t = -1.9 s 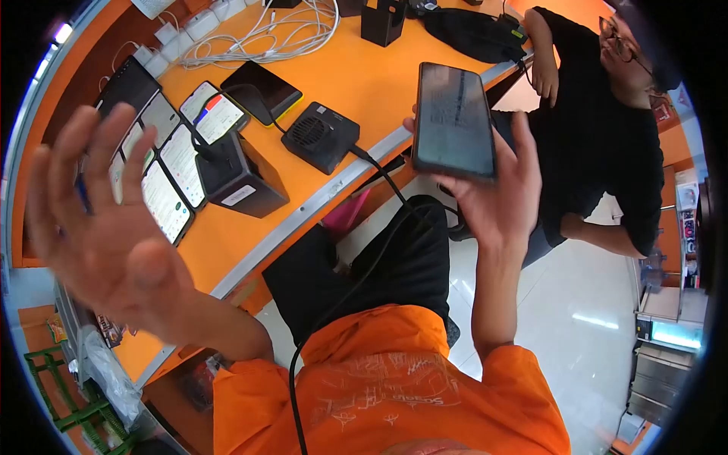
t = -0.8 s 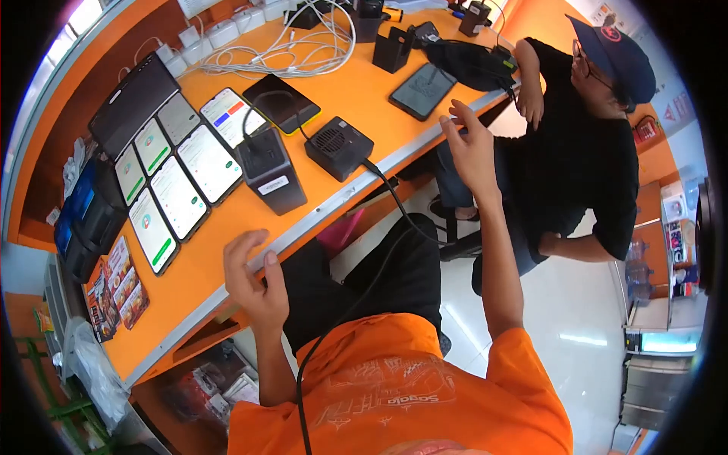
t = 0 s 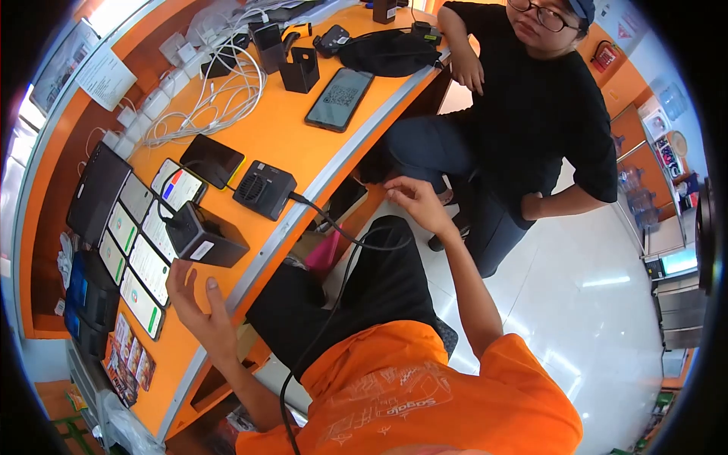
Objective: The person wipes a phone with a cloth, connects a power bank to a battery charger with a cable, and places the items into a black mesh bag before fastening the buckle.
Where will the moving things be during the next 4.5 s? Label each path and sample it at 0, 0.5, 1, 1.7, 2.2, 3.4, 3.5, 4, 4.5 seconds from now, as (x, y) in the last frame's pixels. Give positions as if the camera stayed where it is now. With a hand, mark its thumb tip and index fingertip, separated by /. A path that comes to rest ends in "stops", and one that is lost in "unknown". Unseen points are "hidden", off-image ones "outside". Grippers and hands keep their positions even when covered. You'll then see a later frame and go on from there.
black cloth cap with attached camera device: (384, 52) (384, 52) (384, 52) (384, 52) (375, 56) (410, 64) (405, 69) (405, 74) (410, 75)
right hand: (391, 193)/(388, 187) (378, 269)/(387, 244) (379, 267)/(386, 244) (417, 135)/(416, 116) (370, 48)/(353, 35) (406, 43)/(383, 42) (399, 46)/(378, 45) (395, 52)/(379, 51) (399, 53)/(381, 51)

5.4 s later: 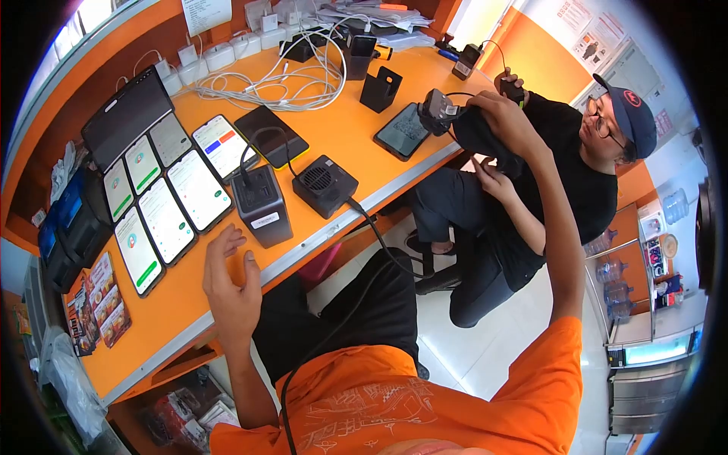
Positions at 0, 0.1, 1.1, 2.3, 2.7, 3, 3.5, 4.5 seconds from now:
smartphone with QR code screen: (403, 132) (403, 132) (403, 132) (420, 130) stops
black cloth cap with attached camera device: (480, 133) (482, 135) (484, 153) (509, 151) (487, 141) (472, 145) (457, 145) (474, 122)
left hand: (245, 257)/(233, 229) (246, 256)/(233, 228) (386, 247)/(375, 203) (437, 164)/(419, 140) (435, 236)/(438, 216) (291, 283)/(295, 274) (240, 256)/(236, 238) (245, 258)/(241, 241)
right hand: (482, 112)/(471, 103) (484, 112)/(474, 103) (495, 132)/(488, 121) (517, 127)/(505, 112) (495, 115)/(487, 106) (481, 122)/(474, 114) (468, 126)/(461, 116) (484, 104)/(476, 93)

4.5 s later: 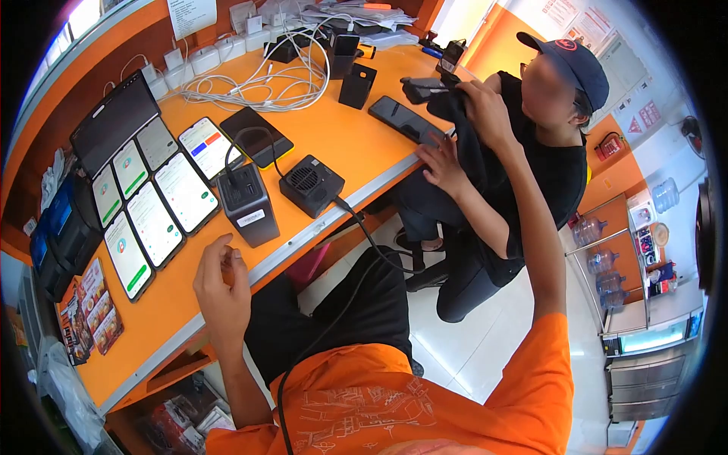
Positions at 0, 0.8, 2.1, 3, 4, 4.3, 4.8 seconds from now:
black cloth cap with attached camera device: (457, 116) (432, 90) hidden (442, 100) stops
black mesh bag: hidden hidden hidden hidden (448, 280) (477, 310) (441, 328)
left hand: (233, 258)/(228, 241) (233, 254)/(231, 243) (249, 266)/(247, 254) (256, 280)/(229, 265) (227, 311)/(231, 304) (259, 352)/(263, 348) (415, 293)/(434, 287)
right hand: (467, 98)/(459, 88) (440, 77)/(435, 74) (386, 288)/(401, 270) (345, 216)/(348, 211) (485, 277)/(485, 270) (525, 305)/(524, 299) (410, 388)/(400, 383)

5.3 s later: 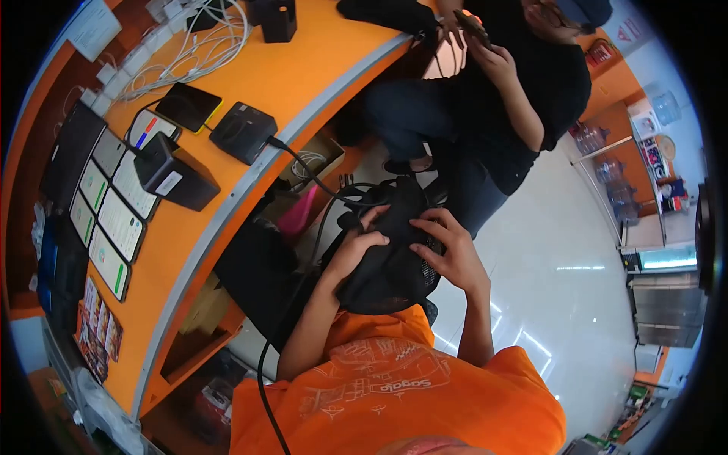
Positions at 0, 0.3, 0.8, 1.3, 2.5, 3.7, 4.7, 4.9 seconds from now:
black mesh bag: (392, 248) (387, 247) (368, 235) (381, 242) (389, 238) (384, 236) stops
left hand: (384, 238)/(392, 207) (366, 233)/(370, 219) (392, 263)/(376, 239) (398, 260)/(383, 236) (358, 222)/(352, 218) (360, 215)/(353, 216) (359, 224)/(352, 219) (358, 229)/(353, 221)
right hand: (416, 245)/(417, 227) (427, 245)/(437, 238) (392, 248)/(404, 247) (412, 244)/(416, 236) (440, 224)/(435, 199) (415, 221)/(413, 212) (406, 222)/(395, 193) (404, 222)/(395, 191)

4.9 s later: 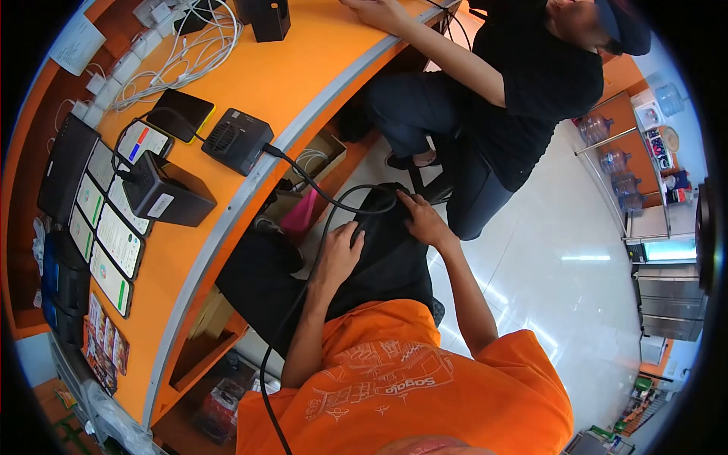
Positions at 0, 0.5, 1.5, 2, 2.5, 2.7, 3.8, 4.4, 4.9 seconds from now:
black mesh bag: (384, 241) (384, 244) (390, 244) (384, 244) (379, 247) (373, 249) stops
black box with fan vent and cables: (238, 141) (238, 141) (238, 141) (238, 141) (236, 139) (235, 139) (215, 135) (208, 142) (228, 138)
left hand: (362, 234)/(356, 226) (361, 244)/(363, 227) (388, 229)/(388, 212) (386, 233)/(386, 213) (382, 234)/(385, 215) (383, 234)/(386, 217) stops
right hand: (409, 223)/(400, 191) (402, 214)/(393, 199) (410, 212)/(402, 196) (357, 167)/(352, 129) (225, 181)/(223, 103) (227, 178)/(219, 109) (188, 196)/(182, 141) (176, 208)/(179, 130) (178, 188)/(203, 124)

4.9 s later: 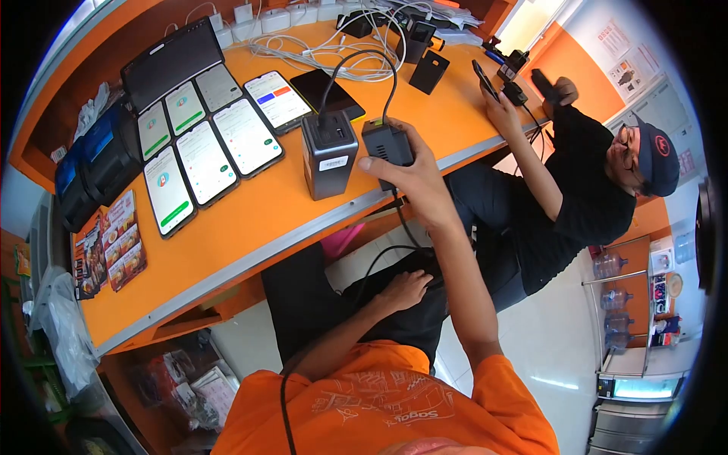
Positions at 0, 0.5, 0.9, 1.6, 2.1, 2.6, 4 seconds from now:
black box with fan vent and cables: (388, 150) (380, 148) (373, 149) (365, 152) (361, 152) (356, 149) (366, 152)
right hand: (359, 162)/(381, 126) (365, 169)/(399, 132) (356, 172)/(389, 125) (360, 178)/(373, 120) (357, 181)/(367, 125) (350, 171)/(359, 122) (364, 184)/(377, 130)

